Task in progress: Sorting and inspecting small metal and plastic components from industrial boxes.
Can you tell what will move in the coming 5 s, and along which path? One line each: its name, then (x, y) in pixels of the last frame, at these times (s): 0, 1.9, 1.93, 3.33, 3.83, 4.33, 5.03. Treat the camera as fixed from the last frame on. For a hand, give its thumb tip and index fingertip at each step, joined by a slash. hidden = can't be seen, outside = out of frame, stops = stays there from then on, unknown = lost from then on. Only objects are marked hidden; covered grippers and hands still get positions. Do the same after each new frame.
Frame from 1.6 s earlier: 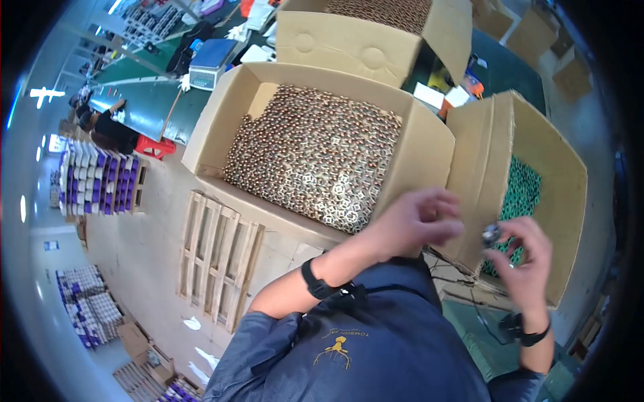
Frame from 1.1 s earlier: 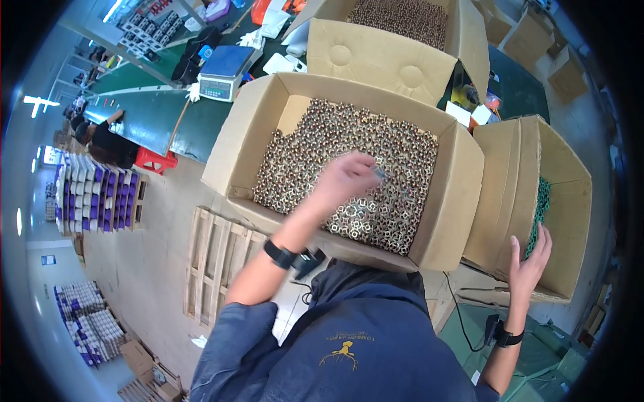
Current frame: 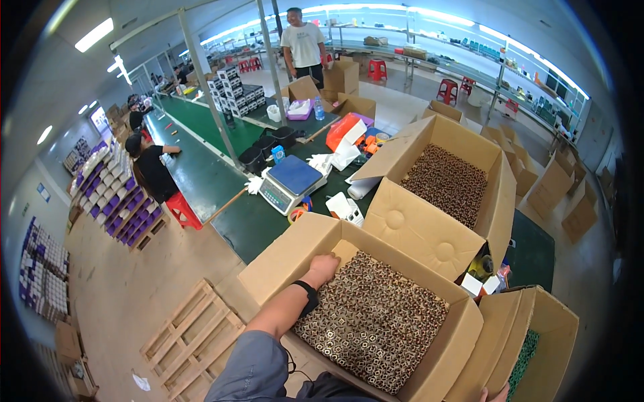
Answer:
small copper-wound metal component: hidden hidden hidden hidden (455, 381) (389, 336) hidden
left hand: (331, 269)/(334, 264) (367, 360)/(364, 357) (367, 360)/(364, 356) (381, 360)/(378, 357) (439, 390)/(449, 366) (388, 340)/(390, 325) (330, 263)/(339, 259)
right hand: (486, 389)/(508, 382) (494, 376)/(502, 368) (491, 377)/(500, 369) (542, 359)/(542, 360) (466, 382)/(464, 375) (411, 373)/(424, 360) (416, 367)/(441, 351)

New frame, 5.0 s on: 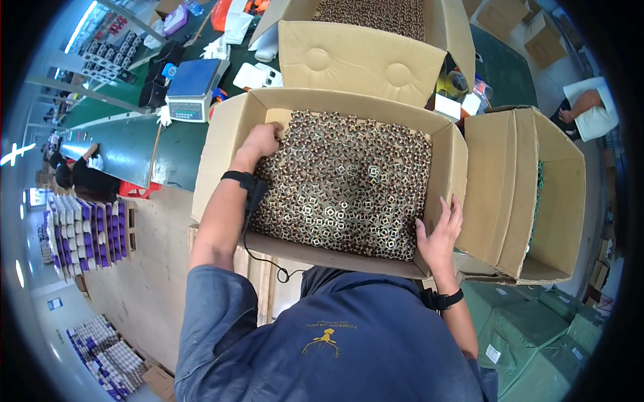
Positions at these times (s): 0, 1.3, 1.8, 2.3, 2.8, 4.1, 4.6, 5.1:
small copper-wound metal component: hidden hidden hidden hidden hidden (518, 231) (418, 199) hidden
left hand: (273, 140)/(281, 130) (414, 235)/(407, 225) (415, 235)/(407, 222) (416, 235)/(408, 226) (418, 233)/(409, 226) (514, 245)/(524, 225) (417, 206)/(412, 188) (282, 127)/(279, 122)
right hand: (423, 223)/(444, 198) (527, 169)/(529, 164) (497, 152)/(497, 148) (494, 150)/(498, 147) (493, 148)/(496, 146) (523, 225)/(511, 224) (498, 215)/(497, 198) (507, 220)/(512, 205)

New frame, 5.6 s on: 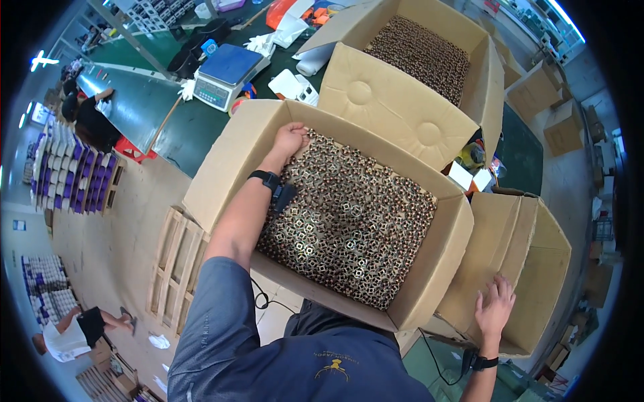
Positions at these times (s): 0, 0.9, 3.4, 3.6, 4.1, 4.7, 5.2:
small copper-wound metal component: hidden hidden (395, 274) (351, 233) hidden hidden hidden
left hand: (299, 133)/(301, 124) (375, 279)/(371, 274) (394, 285)/(395, 270) (347, 241)/(347, 226) (294, 145)/(288, 141) (311, 149)/(305, 159) (362, 298)/(369, 294)
right hand: (482, 295)/(489, 285) (488, 266)/(487, 258) (477, 290)/(500, 275) (483, 291)/(502, 278) (490, 292)/(517, 286) (479, 293)/(511, 287) (539, 263)/(538, 264)

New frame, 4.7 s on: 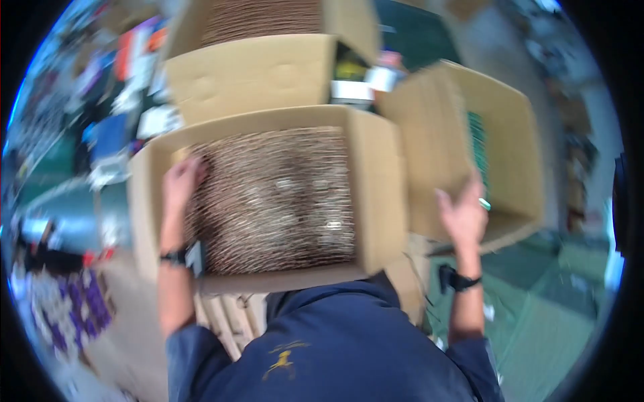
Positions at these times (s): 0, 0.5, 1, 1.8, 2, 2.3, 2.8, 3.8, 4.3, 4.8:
small copper-wound metal component: hidden hidden hidden hidden hidden (480, 173) (398, 218) hidden hidden hidden
small copper-wound metal component: hidden hidden hidden hidden (467, 107) (479, 157) (405, 191) (399, 212) (312, 230) (193, 172)
left hand: (193, 160)/(195, 171) (320, 262)/(326, 253) (334, 262)/(332, 255) (336, 260)/(334, 256) (346, 249)/(343, 244) (455, 197)/(446, 189) (411, 224)/(399, 209) (170, 162)/(171, 166) (314, 246)/(308, 205) (197, 177)/(192, 161)
right hand: (443, 193)/(476, 169) (499, 127)/(499, 129) (433, 112)/(444, 106) (434, 114)/(441, 108) (462, 113)/(462, 102) (483, 182)/(486, 149) (419, 191)/(415, 185) (412, 212)/(407, 205) (330, 217)/(320, 210) (349, 214)/(340, 211)

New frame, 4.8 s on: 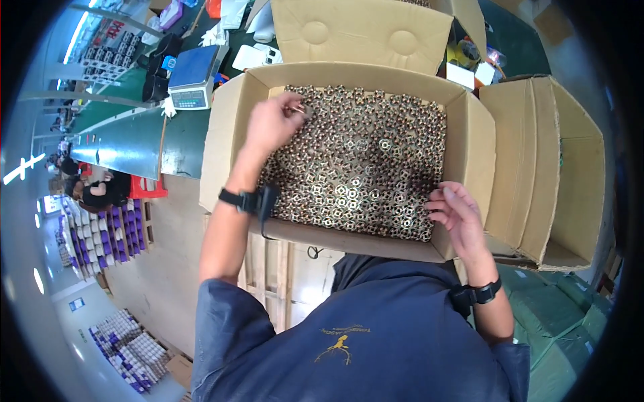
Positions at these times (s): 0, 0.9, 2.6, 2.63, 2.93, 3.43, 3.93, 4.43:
small copper-wound metal component: hidden hidden hidden hidden hidden (521, 217) (424, 202) (284, 148)
left hand: (302, 116)/(299, 101) (264, 116)/(265, 118) (404, 239)/(404, 227) (404, 238)/(404, 227) (408, 232)/(406, 222) (512, 220)/(506, 202) (431, 214)/(426, 197) (296, 153)/(285, 142)
right hand: (448, 191)/(439, 185) (463, 199)/(456, 193) (540, 193)/(534, 198) (537, 200)/(531, 204) (557, 194)/(553, 196) (528, 230)/(532, 214) (460, 206)/(474, 177) (456, 190)/(467, 172)

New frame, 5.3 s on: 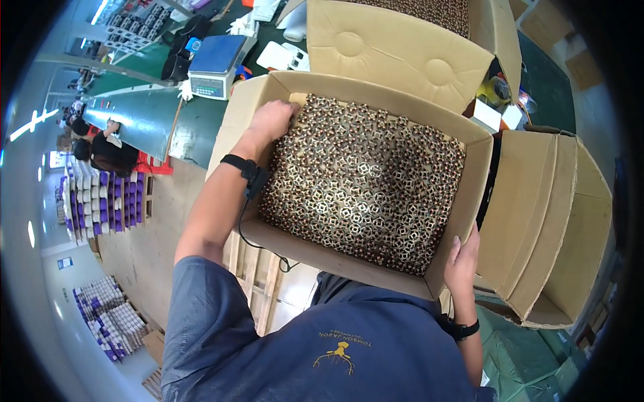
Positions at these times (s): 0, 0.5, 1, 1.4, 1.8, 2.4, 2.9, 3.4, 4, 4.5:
small copper-wound metal component: hidden hidden hidden hidden hidden (510, 278) (334, 156) hidden hidden hidden
left hand: (285, 119)/(294, 114) (283, 116)/(290, 105) (371, 250)/(371, 244) (382, 253)/(376, 249) (382, 253)/(379, 248) (494, 283)/(497, 260) (332, 164)/(332, 151) (285, 106)/(293, 95) (281, 108)/(292, 101) (280, 107)/(281, 106)
right hand: (460, 239)/(475, 220) (459, 238)/(474, 219) (575, 247)/(574, 236) (540, 255)/(542, 248) (529, 263)/(533, 258) (517, 290)/(525, 262) (437, 253)/(444, 236) (437, 250)/(439, 241) (440, 251)/(439, 242) unknown

